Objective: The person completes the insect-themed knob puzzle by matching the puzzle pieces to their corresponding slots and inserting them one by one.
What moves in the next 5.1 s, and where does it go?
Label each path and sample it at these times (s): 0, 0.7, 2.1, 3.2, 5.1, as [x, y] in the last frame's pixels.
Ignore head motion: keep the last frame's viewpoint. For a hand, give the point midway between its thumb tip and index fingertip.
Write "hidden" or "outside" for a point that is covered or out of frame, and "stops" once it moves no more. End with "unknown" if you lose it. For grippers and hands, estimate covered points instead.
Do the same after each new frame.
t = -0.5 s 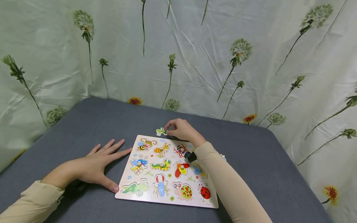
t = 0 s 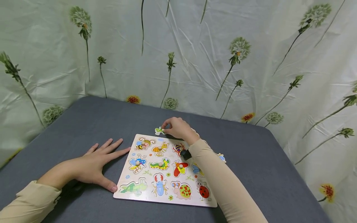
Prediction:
green grasshopper puzzle piece: [162, 131] [163, 130] [171, 131] [172, 132] [164, 146]
right hand: [160, 131] [161, 131] [171, 133] [170, 132] [164, 147]

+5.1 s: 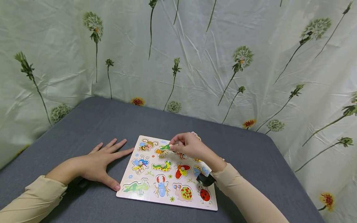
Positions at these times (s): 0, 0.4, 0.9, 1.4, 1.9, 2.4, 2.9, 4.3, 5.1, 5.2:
green grasshopper puzzle piece: [168, 147] [164, 154] [158, 163] [151, 169] [142, 176] [136, 184] stops
right hand: [168, 148] [164, 155] [157, 164] [151, 171] [143, 177] [136, 185] [134, 188] [143, 174] [175, 165] [179, 164]

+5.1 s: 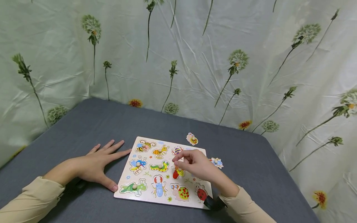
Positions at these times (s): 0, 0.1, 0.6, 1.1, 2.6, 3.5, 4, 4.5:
right hand: [172, 165] [177, 164] [195, 163] [209, 162] [217, 166] [221, 165] [221, 163] [220, 162]

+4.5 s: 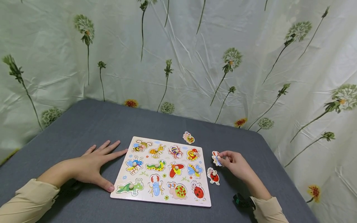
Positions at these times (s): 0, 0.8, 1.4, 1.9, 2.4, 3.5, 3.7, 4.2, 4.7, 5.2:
blue stag beetle puzzle piece: [217, 159] [205, 160] [194, 165] [184, 169] [175, 175] [158, 184] stops
right hand: [216, 160] [204, 161] [193, 167] [183, 171] [174, 176] [156, 187] [156, 187] [154, 188] [154, 189] [160, 178]

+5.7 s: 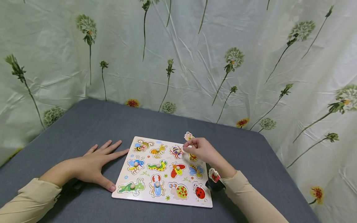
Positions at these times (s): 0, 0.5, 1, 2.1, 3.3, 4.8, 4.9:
pink snail puzzle piece: [190, 136] [190, 136] [190, 137] [192, 137] [195, 138] [194, 148] [193, 150]
right hand: [181, 150] [191, 139] [190, 136] [191, 140] [196, 138] [194, 149] [194, 150]

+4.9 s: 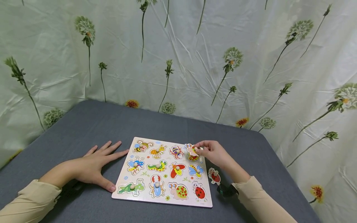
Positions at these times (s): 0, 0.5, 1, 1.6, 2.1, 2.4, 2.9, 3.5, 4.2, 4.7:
pink snail puzzle piece: [192, 150] [190, 157] [181, 172] [178, 188] [178, 191] stops
right hand: [193, 151] [191, 158] [183, 174] [177, 189] [176, 193] [177, 194] [177, 194] [177, 195] [187, 182] [200, 175]

